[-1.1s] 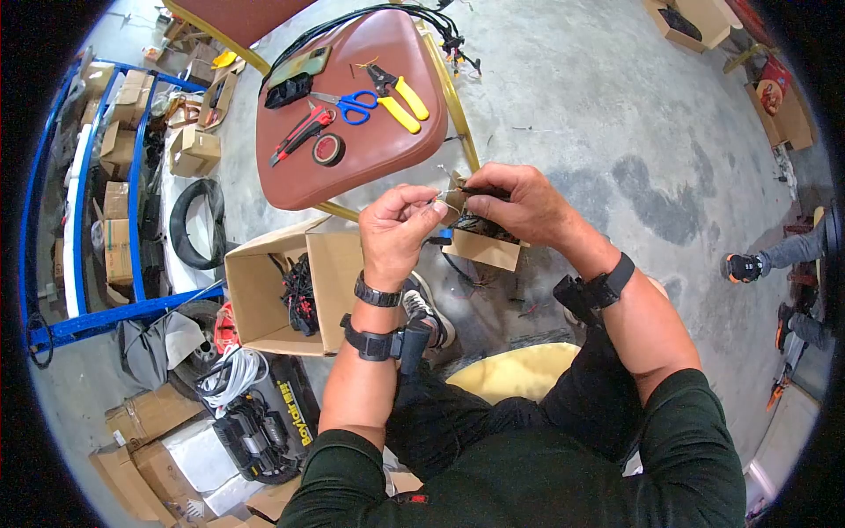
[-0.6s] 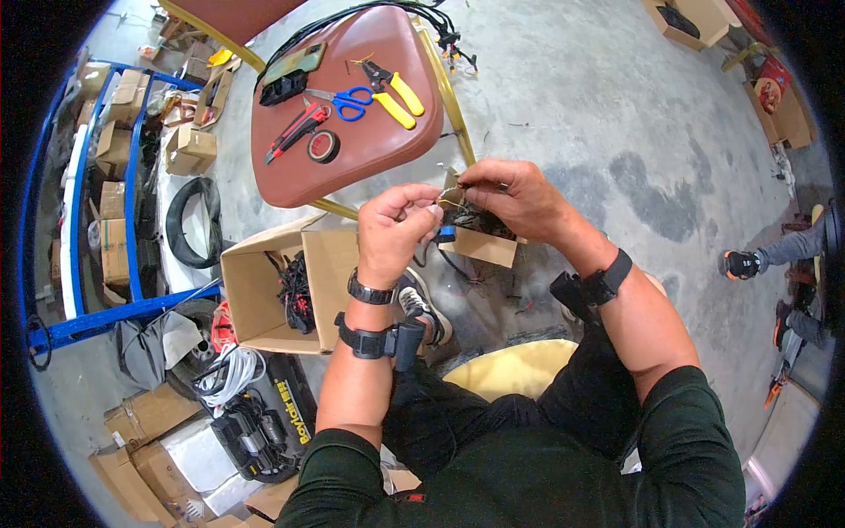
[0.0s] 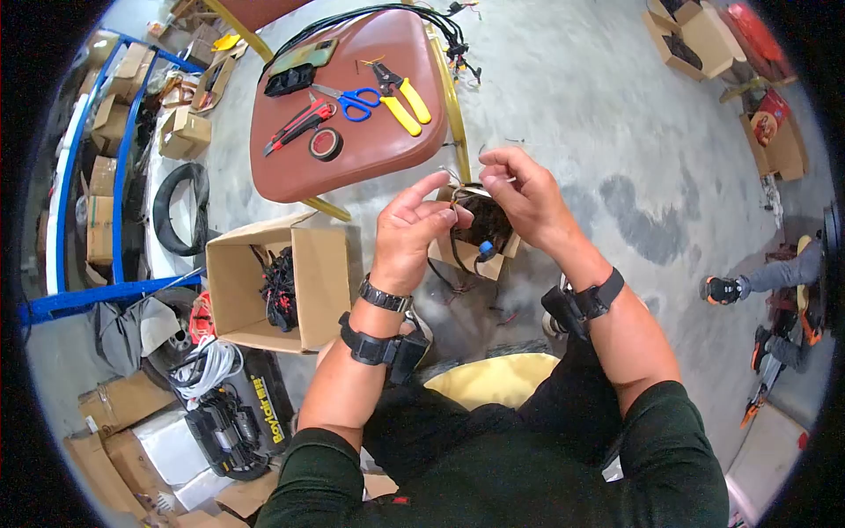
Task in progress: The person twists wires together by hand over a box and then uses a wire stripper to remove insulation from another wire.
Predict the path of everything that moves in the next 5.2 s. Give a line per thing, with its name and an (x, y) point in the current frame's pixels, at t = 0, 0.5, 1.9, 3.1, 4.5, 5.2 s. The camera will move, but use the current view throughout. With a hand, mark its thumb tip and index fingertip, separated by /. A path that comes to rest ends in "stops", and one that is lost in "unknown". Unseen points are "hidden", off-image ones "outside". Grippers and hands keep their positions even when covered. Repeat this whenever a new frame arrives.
yellow-handled wire stripper: (396, 94) (396, 94) (396, 94) (396, 94) (456, 233) (448, 241)
black multi-wire cable with blue connector: (457, 211) (467, 223) (484, 229) (452, 204) (380, 226) (405, 186)
left hand: (449, 210)/(444, 177) (455, 216)/(463, 207) (480, 243)/(489, 243) (465, 234)/(475, 234) (380, 241)/(384, 199) (388, 225)/(380, 206)
right hand: (488, 183)/(485, 164) (475, 194)/(475, 201) (470, 184)/(503, 206) (460, 168)/(469, 169) (455, 263)/(444, 247) (464, 268)/(449, 233)

